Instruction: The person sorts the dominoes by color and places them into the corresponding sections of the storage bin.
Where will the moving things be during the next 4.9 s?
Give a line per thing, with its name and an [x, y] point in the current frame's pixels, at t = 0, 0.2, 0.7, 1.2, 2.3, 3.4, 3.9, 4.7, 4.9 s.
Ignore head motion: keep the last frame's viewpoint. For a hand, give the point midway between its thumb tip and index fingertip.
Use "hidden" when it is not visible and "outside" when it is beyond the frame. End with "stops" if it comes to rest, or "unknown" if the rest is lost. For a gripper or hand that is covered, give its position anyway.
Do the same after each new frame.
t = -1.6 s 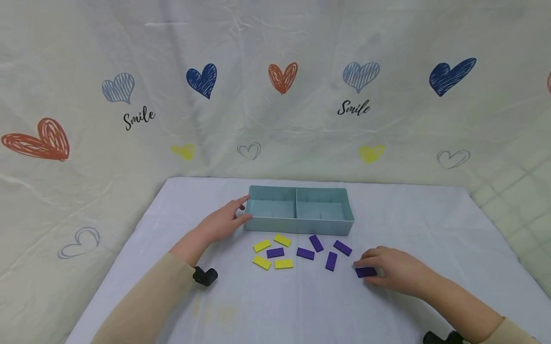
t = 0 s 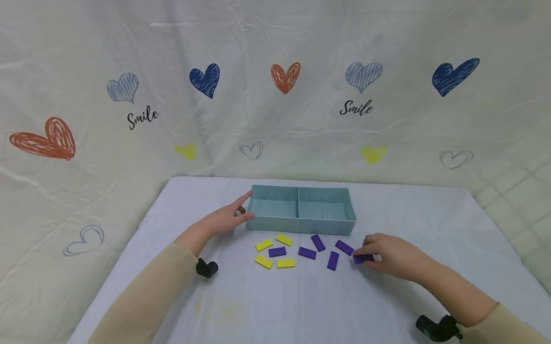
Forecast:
purple domino: [363, 258] [361, 252] [346, 233] [328, 216] [278, 189] [269, 206] [266, 206] stops
right hand: [367, 264] [364, 257] [351, 239] [333, 220] [281, 192] [274, 210] [272, 208] [269, 206] [269, 205]

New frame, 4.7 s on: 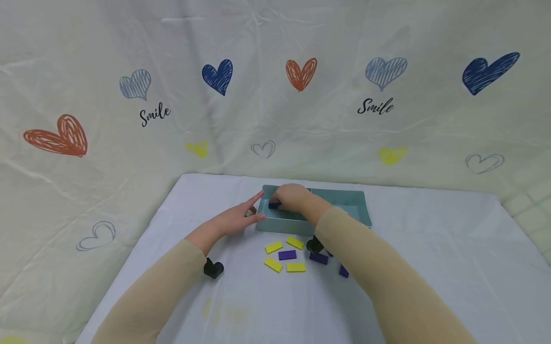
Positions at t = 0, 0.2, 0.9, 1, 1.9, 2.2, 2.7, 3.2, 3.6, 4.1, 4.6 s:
purple domino: [343, 271] [343, 271] [343, 271] [343, 271] [343, 271] [343, 271] [346, 269] [348, 268] [349, 268] [351, 264] [349, 246]
right hand: [280, 207] [280, 206] [294, 207] [298, 209] [348, 254] [354, 263] [350, 272] [353, 272] [355, 274] [358, 268] [357, 249]

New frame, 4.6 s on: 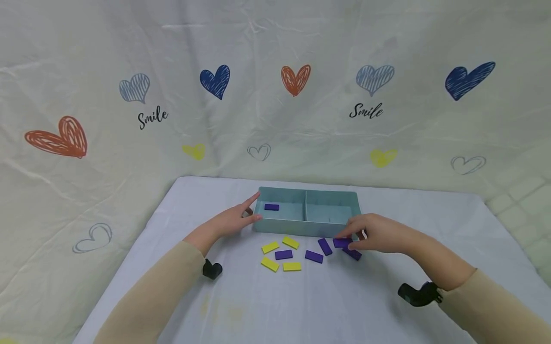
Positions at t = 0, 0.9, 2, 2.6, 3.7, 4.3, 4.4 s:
purple domino: [343, 243] [303, 201] [287, 202] [287, 207] stops
right hand: [350, 245] [310, 204] [294, 204] [295, 208] [293, 206] [305, 203] [310, 205]

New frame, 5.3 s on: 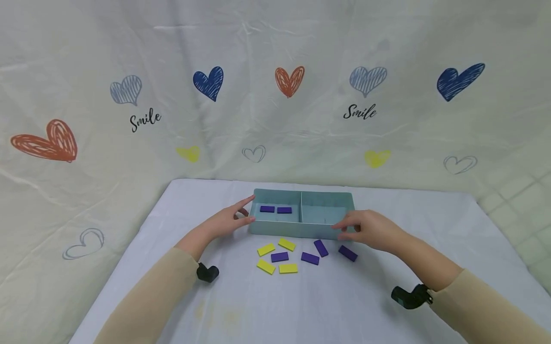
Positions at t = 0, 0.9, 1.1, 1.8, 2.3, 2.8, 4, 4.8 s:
purple domino: [348, 253] [347, 252] [347, 251] [348, 251] [347, 247] [328, 229] [276, 209] [266, 207]
right hand: [345, 236] [353, 258] [353, 259] [356, 256] [354, 252] [335, 236] [282, 213] [273, 208]

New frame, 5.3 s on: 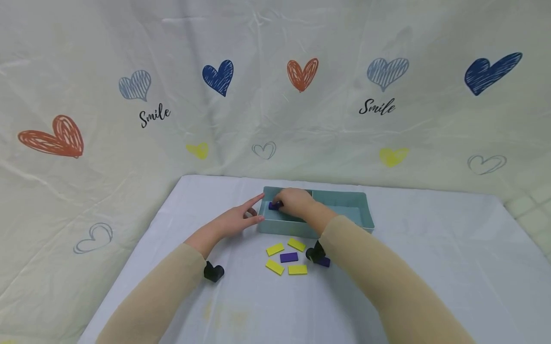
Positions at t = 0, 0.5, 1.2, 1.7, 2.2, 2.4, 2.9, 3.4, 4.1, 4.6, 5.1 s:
purple domino: [334, 252] [334, 252] [334, 252] [334, 252] [334, 252] [334, 252] [334, 252] [334, 252] [337, 254] [341, 258] [344, 259]
right hand: [282, 208] [283, 207] [290, 205] [305, 212] [320, 234] [325, 246] [339, 257] [341, 257] [342, 258] [346, 263] [350, 262]

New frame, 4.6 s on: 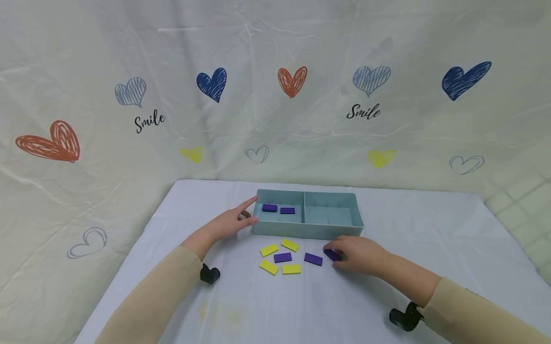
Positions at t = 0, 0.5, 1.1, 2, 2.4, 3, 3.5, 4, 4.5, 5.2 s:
purple domino: [331, 254] [334, 255] [334, 247] [298, 206] [288, 206] [286, 207] stops
right hand: [337, 261] [341, 260] [341, 252] [304, 212] [295, 210] stops

